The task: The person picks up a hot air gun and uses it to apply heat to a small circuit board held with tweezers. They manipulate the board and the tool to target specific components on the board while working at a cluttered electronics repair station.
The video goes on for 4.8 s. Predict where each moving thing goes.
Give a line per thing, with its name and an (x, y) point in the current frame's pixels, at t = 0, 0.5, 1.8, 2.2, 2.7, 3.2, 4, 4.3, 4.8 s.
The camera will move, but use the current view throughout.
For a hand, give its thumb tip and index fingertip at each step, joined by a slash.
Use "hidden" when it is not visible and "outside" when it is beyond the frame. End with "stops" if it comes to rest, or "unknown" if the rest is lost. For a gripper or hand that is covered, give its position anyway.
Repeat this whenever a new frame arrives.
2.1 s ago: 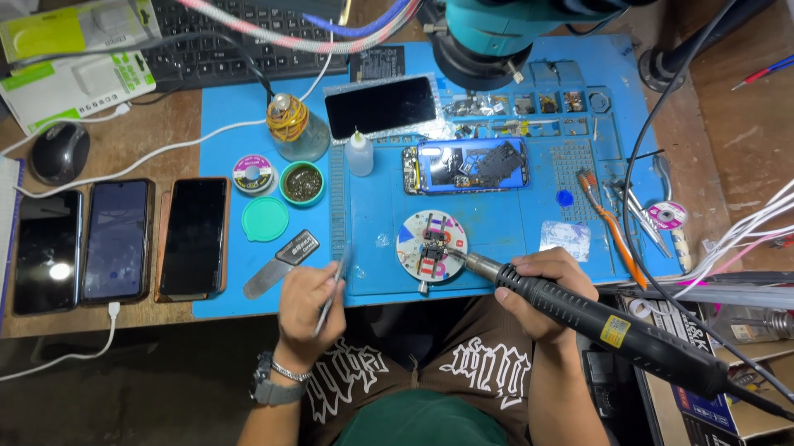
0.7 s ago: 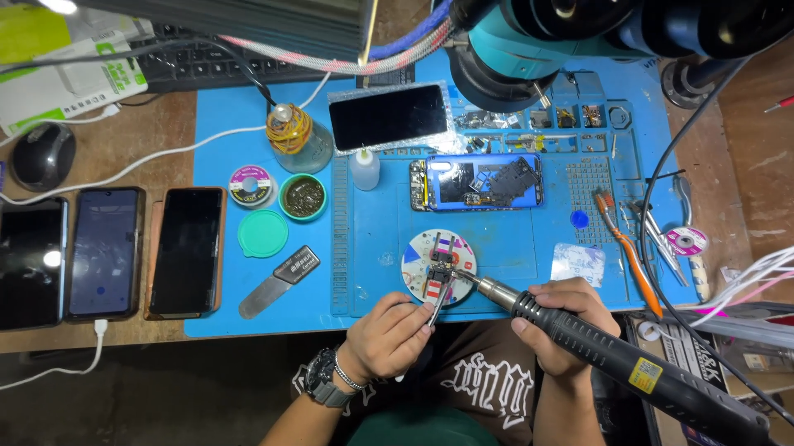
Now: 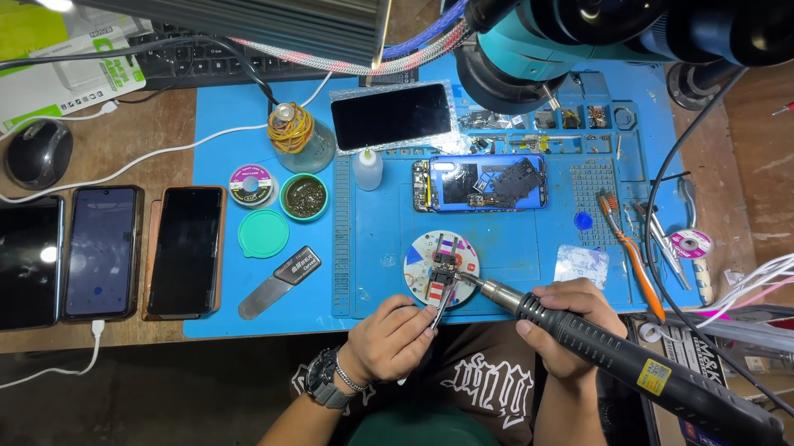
black hot air gun: (628, 362) (624, 363) (560, 320) (563, 316) (565, 321) (566, 323) (568, 329) (612, 355) (626, 362)

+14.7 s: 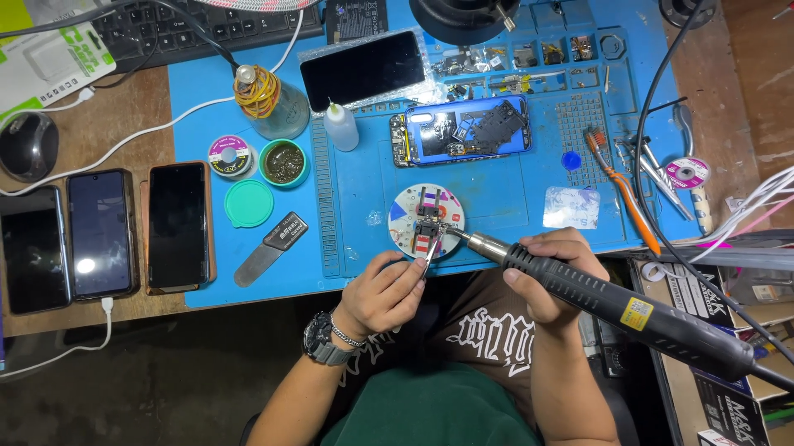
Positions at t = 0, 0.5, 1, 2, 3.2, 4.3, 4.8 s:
black hot air gun: (614, 304) (624, 303) (628, 311) (640, 297) (691, 350) hidden hidden
metal tweezers: (428, 258) (430, 257) (429, 264) (399, 292) (374, 286) (350, 223) (328, 265)
left hand: (420, 292)/(425, 284) (419, 291)/(422, 289) (419, 297)/(422, 292) (415, 288)/(409, 284) (387, 285)/(380, 278) (354, 227)/(345, 221) (336, 267)/(333, 262)
right hand: (506, 267)/(532, 256) (515, 266)/(542, 254) (516, 274)/(545, 263) (656, 319)/(667, 291) (734, 426)/(746, 349) unknown

